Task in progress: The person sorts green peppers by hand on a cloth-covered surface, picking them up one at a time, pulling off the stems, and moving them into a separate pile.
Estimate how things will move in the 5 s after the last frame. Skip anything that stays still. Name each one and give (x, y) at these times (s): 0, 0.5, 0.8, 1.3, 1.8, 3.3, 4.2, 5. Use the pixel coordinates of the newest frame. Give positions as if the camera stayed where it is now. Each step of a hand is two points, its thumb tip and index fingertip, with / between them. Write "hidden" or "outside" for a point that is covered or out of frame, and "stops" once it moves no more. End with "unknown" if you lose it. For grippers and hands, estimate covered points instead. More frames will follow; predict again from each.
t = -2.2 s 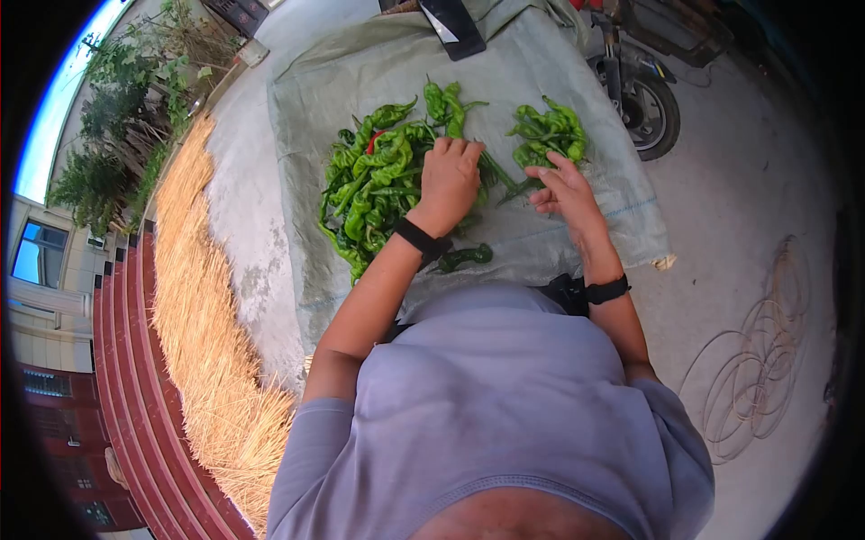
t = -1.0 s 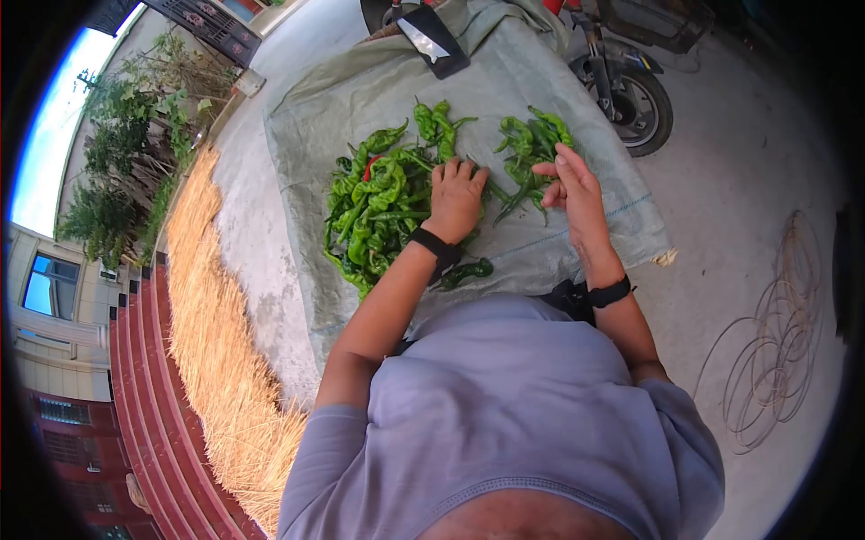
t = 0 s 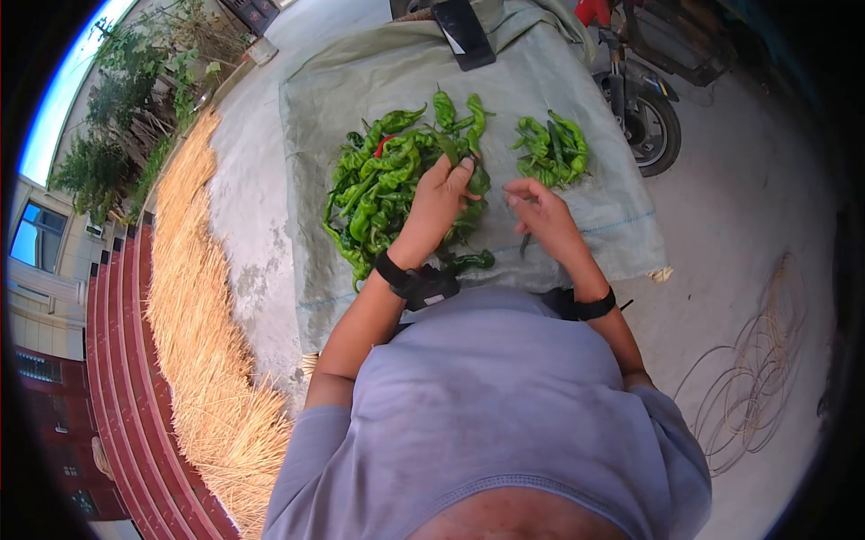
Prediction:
stubby dark green pepper: (477, 177) (483, 189) (484, 184) (497, 217) stops
tapered green pepper: (449, 148) (421, 200) (405, 204) (434, 181) (501, 221) (510, 138) (510, 138) hidden
long wavy light green pepper: (476, 124) (476, 124) (476, 124) (476, 124) (476, 124) (500, 140) (513, 181) (567, 142)
left hand: (471, 164)/(474, 159) (468, 175)/(475, 182) (453, 175)/(467, 181) (474, 200)/(476, 199) (504, 244)/(508, 241) (477, 176)/(471, 163) (474, 177)/(471, 164) (478, 149)/(476, 137)
right hand: (513, 197)/(506, 192) (498, 209)/(497, 213) (507, 200)/(504, 205) (533, 183)/(529, 181) (530, 182)/(518, 182) (540, 186)/(531, 180) (536, 188)/(527, 169) (575, 165)/(590, 145)

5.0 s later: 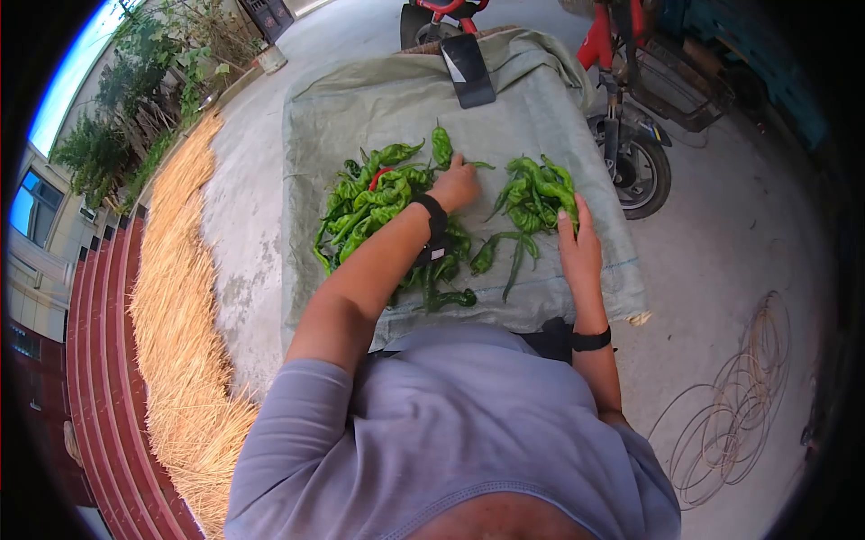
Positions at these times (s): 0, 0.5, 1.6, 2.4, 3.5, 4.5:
slender pointed green pepper: (477, 165) (476, 167) (566, 178) stops
narrow green pepper: hidden hidden (450, 202) (474, 198) (488, 232) (483, 224)
left hand: (470, 187)/(469, 175) (482, 168)/(470, 158) (456, 230)/(452, 229) (480, 195)/(491, 192) (479, 240)/(488, 224) (471, 231)/(475, 215)
right hand: (561, 212)/(578, 193) (557, 214)/(570, 198) (554, 220)/(550, 210) (490, 250)/(488, 242) (504, 239)/(498, 237) (512, 231)/(504, 219)

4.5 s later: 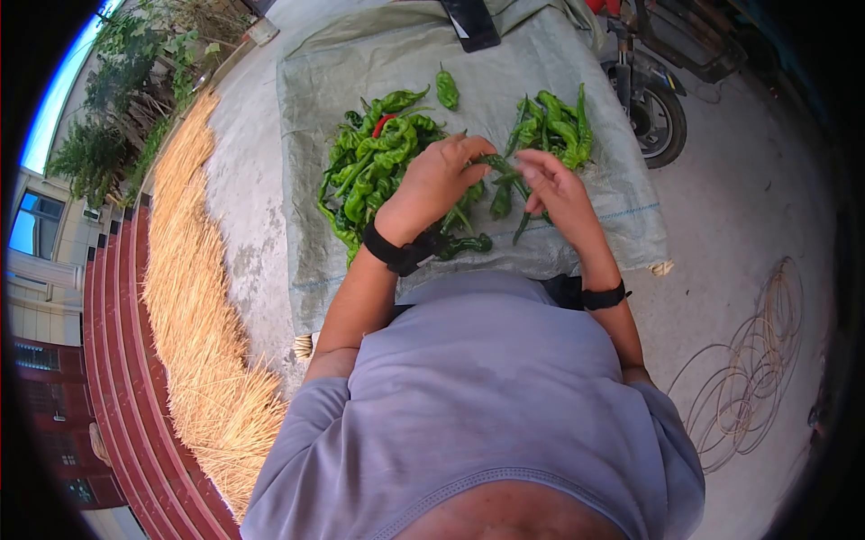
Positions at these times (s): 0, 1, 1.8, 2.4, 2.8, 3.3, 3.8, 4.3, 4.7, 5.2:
straight thin green pepper: hidden (473, 142) (526, 131) (518, 126) (518, 126) (518, 126) (518, 126) (518, 126) hidden hidden
twisted light green pepper: hidden (470, 186) (472, 180) (480, 145) (509, 169) stops
thin curved green pepper: hidden hidden hidden hidden (473, 220) (468, 163) (474, 167) (473, 149) (477, 138) (483, 122)
left hand: (483, 170)/(487, 153) (463, 167)/(459, 157) (471, 201)/(465, 176) (464, 177)/(465, 153) (484, 182)/(479, 157) (471, 217)/(465, 206) (473, 197)/(464, 198) (483, 177)/(463, 165) (484, 170)/(464, 160) (493, 138)/(486, 160)
right hand: (527, 169)/(518, 158) (528, 171)/(517, 163) (527, 174)/(529, 167) (506, 190)/(502, 186) (501, 205)/(498, 197) (503, 208)/(500, 200) (506, 207)/(505, 201) (508, 207)/(506, 200) (514, 202)/(516, 197) (507, 193)/(507, 195)

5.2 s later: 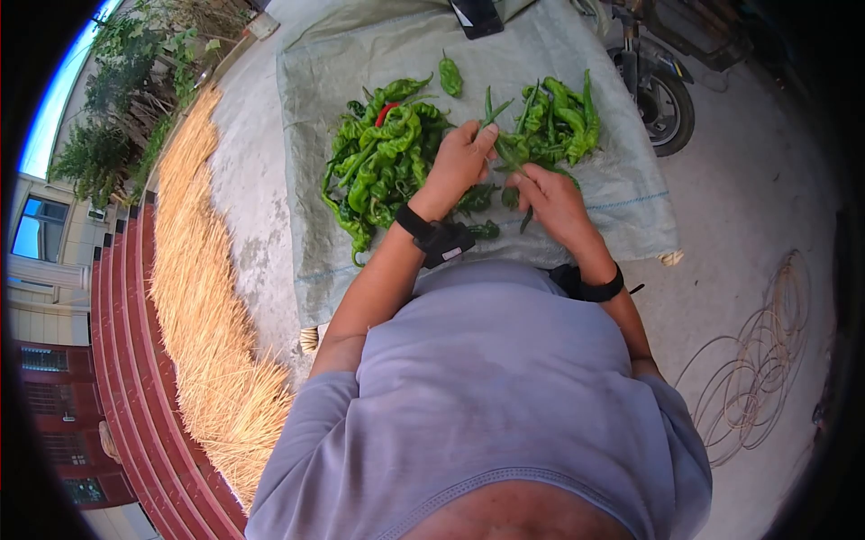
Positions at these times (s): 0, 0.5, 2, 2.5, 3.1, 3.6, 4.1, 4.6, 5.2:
thin curved green pepper: (488, 108) (482, 145) hidden (476, 158) stops
small green pepper: (503, 146) (521, 172) hidden hidden hidden hidden hidden hidden hidden
crinkled dark green pepper: hidden hidden (494, 158) (509, 114) (509, 114) (509, 114) hidden hidden hidden
short dark green pepper: hidden hidden (474, 212) (493, 209) (500, 174) (535, 108) (535, 108) hidden hidden
long light green pepper: hidden hidden hidden hidden hidden (458, 149) (496, 131) (476, 156) (564, 106)
left hand: (499, 125)/(491, 147) (496, 199)/(491, 168) (482, 139)/(489, 147) (489, 221)/(488, 200) (500, 188)/(496, 164) (464, 161)/(479, 133) (491, 145)/(481, 134) (459, 112)/(463, 119) (411, 144)/(409, 128)
right hand: (513, 181)/(514, 182) (532, 168)/(527, 158) (509, 181)/(513, 186) (548, 147)/(546, 135) (519, 168)/(510, 166) (555, 144)/(547, 127) (526, 167)/(517, 154) (503, 199)/(499, 181) (569, 148)/(583, 119)

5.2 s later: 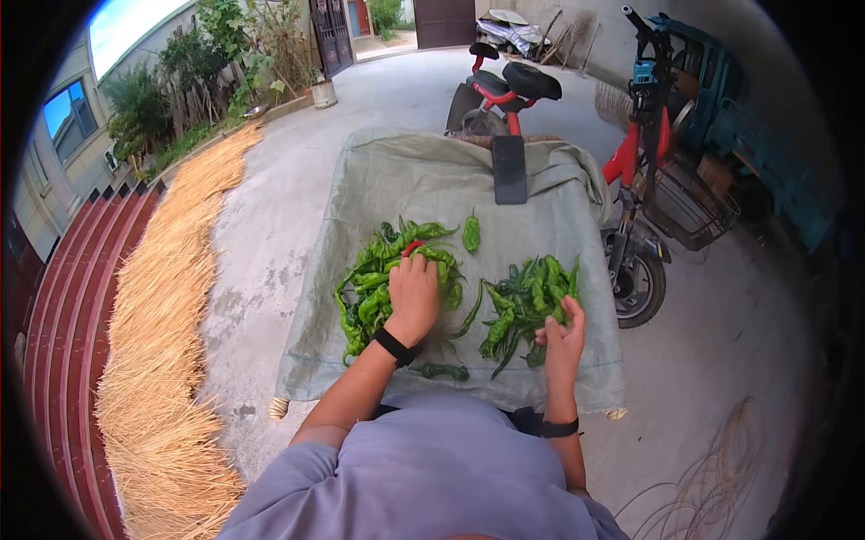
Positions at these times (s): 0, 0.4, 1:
plump light green pepper: (435, 258) (448, 261) (499, 328)
left hand: (430, 284)/(433, 270) (451, 293)/(443, 262) (496, 348)/(493, 319)
right hand: (550, 319)/(567, 297) (542, 320)/(545, 306) (510, 333)/(504, 325)

